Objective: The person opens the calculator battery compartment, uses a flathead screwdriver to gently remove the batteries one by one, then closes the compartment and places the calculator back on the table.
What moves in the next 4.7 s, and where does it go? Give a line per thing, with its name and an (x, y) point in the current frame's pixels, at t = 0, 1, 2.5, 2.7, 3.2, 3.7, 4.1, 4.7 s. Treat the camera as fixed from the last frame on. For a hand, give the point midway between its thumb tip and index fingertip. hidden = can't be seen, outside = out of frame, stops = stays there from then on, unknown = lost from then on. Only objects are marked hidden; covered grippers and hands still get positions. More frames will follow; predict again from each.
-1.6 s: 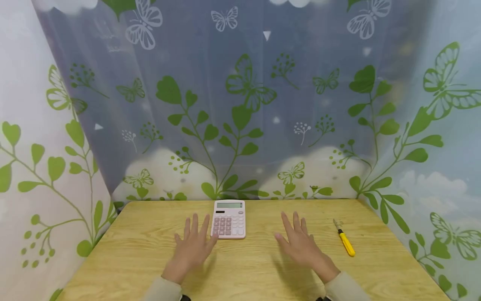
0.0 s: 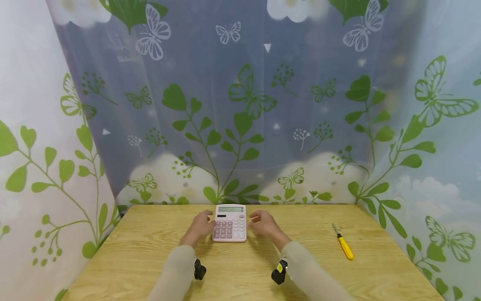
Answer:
left hand: (215, 214) (216, 222) (216, 222) (216, 221) (215, 221) (217, 218) (224, 215) (227, 220)
right hand: (249, 217) (244, 218) (245, 223) (245, 223) (244, 224) stops

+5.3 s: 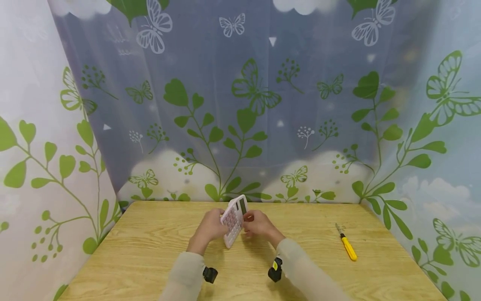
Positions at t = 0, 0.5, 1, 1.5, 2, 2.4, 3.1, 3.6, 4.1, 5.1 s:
pink calculator: (234, 221) (237, 221) (239, 221) (246, 220) (251, 225) (254, 228) (256, 234) (252, 240) stops
left hand: (228, 219) (232, 220) (239, 222) (241, 230) (245, 236) (248, 238) (255, 239) (245, 229) (240, 223) (243, 220)
right hand: (243, 218) (248, 198) (248, 200) (253, 205) (254, 207) (254, 210) (257, 214) stops

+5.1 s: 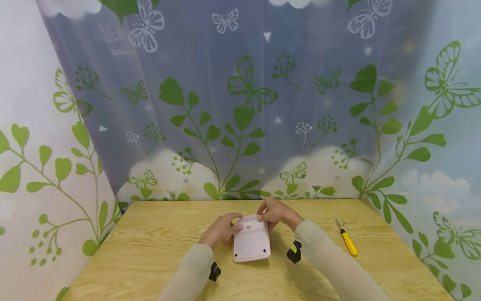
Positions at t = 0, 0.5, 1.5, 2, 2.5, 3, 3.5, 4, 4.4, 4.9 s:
pink calculator: (251, 239) (251, 240) (252, 241) (252, 243) (252, 247) (254, 250) (254, 253) (254, 256) stops
small pink battery cover: (249, 222) (248, 223) (249, 224) (250, 226) (251, 230) (253, 234) (252, 237) (251, 239) stops
left hand: (242, 218) (242, 219) (241, 221) (240, 225) (240, 229) (242, 231) (241, 234) (241, 237) stops
right hand: (257, 213) (257, 213) (258, 216) (260, 219) (260, 223) (262, 226) (262, 229) (262, 231) stops

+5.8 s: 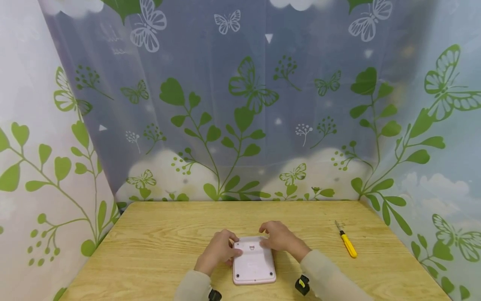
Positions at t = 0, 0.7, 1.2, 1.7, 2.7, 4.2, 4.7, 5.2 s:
right hand: (260, 234) (249, 239) stops

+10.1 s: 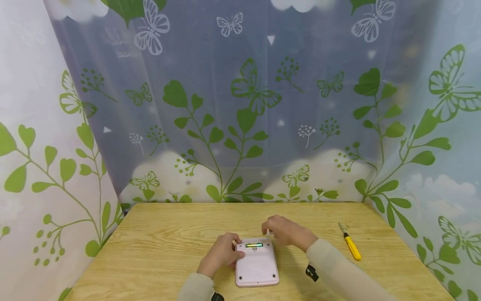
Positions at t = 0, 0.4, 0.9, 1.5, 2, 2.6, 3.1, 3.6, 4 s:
small pink battery cover: (269, 233) (274, 231) (279, 230) (287, 229) (294, 228) (297, 229) stops
right hand: (268, 231) (272, 231) (277, 229) (284, 228) (292, 226) (293, 226) stops

